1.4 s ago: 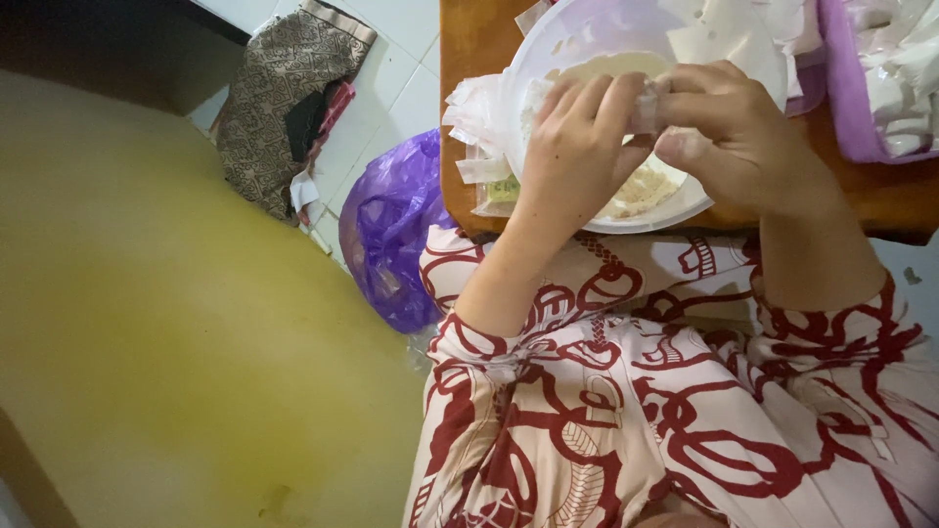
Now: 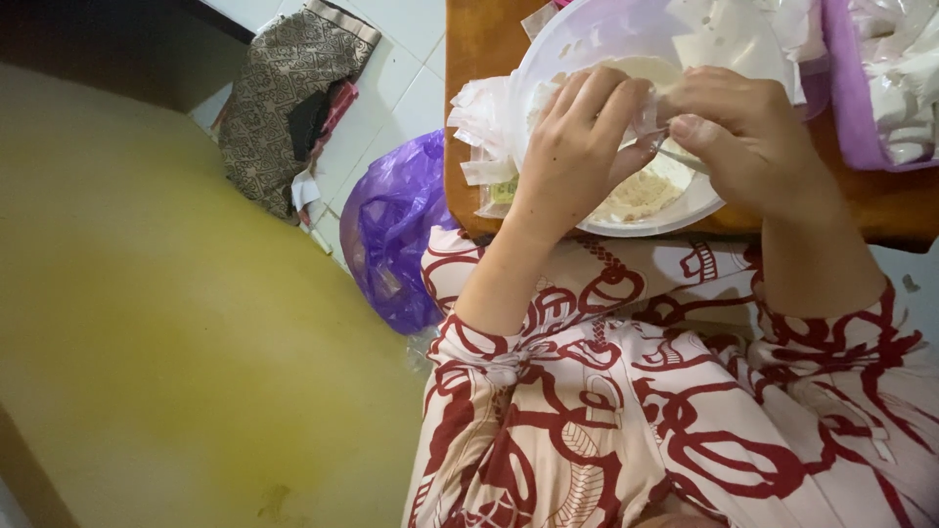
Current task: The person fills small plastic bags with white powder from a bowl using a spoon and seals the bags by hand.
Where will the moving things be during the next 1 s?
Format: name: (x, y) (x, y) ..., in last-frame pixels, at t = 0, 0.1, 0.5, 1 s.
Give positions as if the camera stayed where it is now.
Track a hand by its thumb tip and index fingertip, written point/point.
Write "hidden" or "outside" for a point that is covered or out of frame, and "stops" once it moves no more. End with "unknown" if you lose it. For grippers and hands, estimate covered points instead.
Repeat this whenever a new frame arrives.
right hand: (683, 131)/(660, 127) (673, 132)/(671, 140) (688, 106)/(660, 110) (680, 106)/(654, 121)

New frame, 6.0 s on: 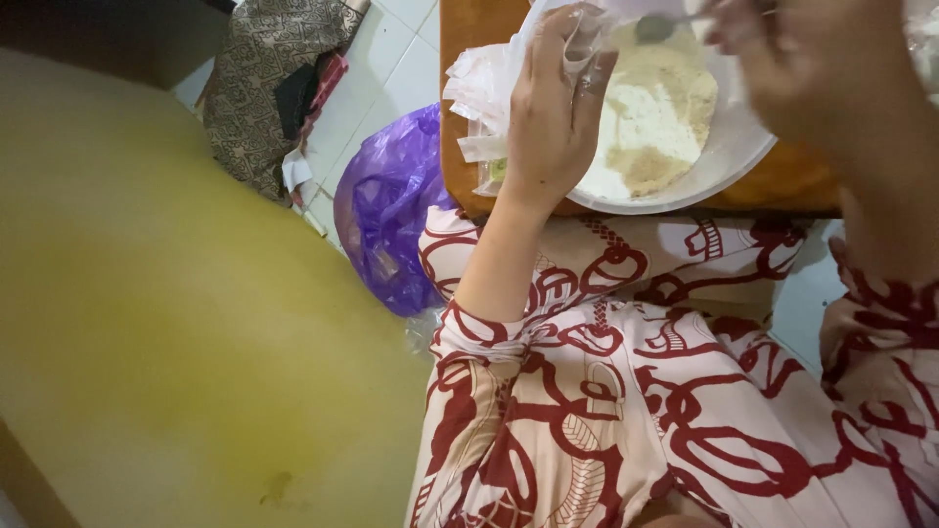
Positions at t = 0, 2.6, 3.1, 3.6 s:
small clear plastic bag: (582, 47) (626, 68) (633, 72) (601, 41)
metal spoon: (693, 19) hidden (683, 76) (765, 5)
left hand: (606, 61)/(578, 17) (667, 104)/(622, 44) (669, 100)/(629, 50) (628, 61)/(604, 10)

